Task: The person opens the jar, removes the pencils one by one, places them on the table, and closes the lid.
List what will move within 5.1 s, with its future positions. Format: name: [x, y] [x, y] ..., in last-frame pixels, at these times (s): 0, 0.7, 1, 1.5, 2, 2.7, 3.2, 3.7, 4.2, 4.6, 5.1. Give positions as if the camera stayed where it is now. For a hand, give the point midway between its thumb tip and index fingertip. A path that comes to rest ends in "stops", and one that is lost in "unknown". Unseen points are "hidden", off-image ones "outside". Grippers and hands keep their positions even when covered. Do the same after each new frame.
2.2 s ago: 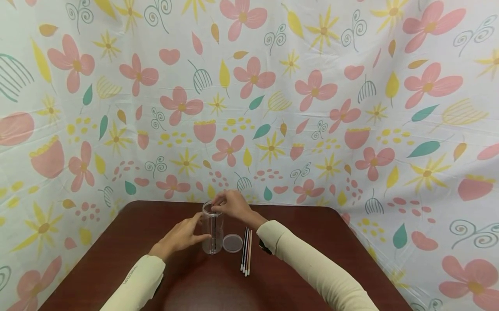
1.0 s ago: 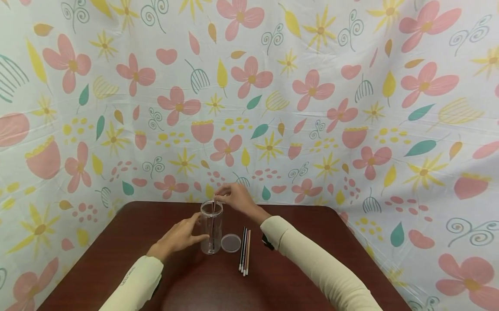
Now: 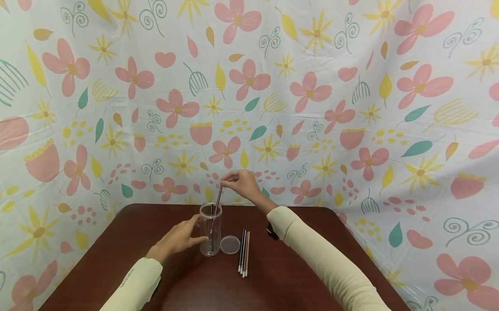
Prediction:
red striped pencil: [217, 210] [222, 195] [225, 190] [234, 184] [248, 198] [256, 220] [256, 230] [256, 240] [252, 251] [250, 254] [249, 255]
right hand: [229, 182] [237, 169] [241, 164] [253, 157] [265, 171] [271, 195] [272, 205] [270, 215] [263, 226] [259, 229] [257, 231]

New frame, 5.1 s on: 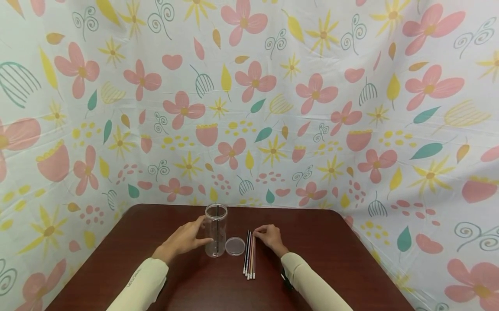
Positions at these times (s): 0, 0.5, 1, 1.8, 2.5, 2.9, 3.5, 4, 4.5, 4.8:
right hand: [262, 232] [262, 234] [263, 234] [264, 225] [257, 207] [246, 201] [229, 203] [226, 206] [224, 208] [222, 209]

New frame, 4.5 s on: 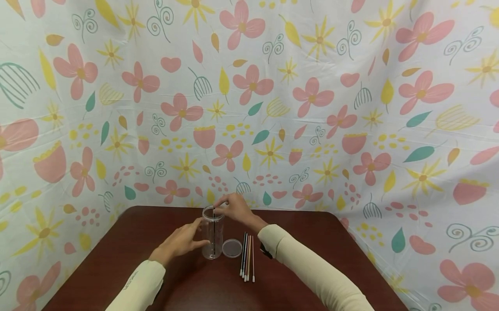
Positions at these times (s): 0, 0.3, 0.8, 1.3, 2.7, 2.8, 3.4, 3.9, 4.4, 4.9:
dark green pencil: [214, 232] [214, 232] [214, 232] [214, 229] [231, 191] [232, 190] [245, 190] [257, 213] [262, 232] [259, 242]
right hand: [221, 210] [220, 211] [220, 211] [222, 207] [247, 166] [249, 164] [260, 162] [269, 187] [275, 206] [274, 218]

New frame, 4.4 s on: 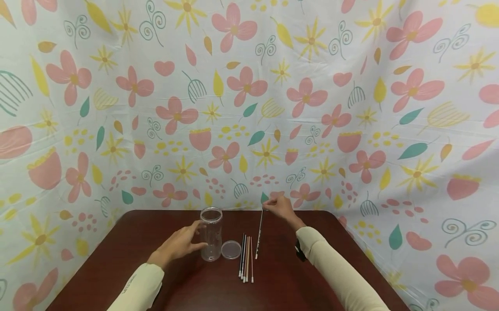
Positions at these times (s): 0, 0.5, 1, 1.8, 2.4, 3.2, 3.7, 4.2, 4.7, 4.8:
dark green pencil: [260, 232] [257, 242] [254, 251] [253, 258] stops
round clear plastic lid: [231, 250] [231, 250] [231, 250] [231, 250] [231, 250] [231, 250] [230, 249] [231, 236] [234, 210] [232, 208]
right hand: [272, 206] [272, 218] [267, 227] [263, 236] [263, 236] [243, 238] [236, 250] [237, 238] [238, 213] [237, 209]

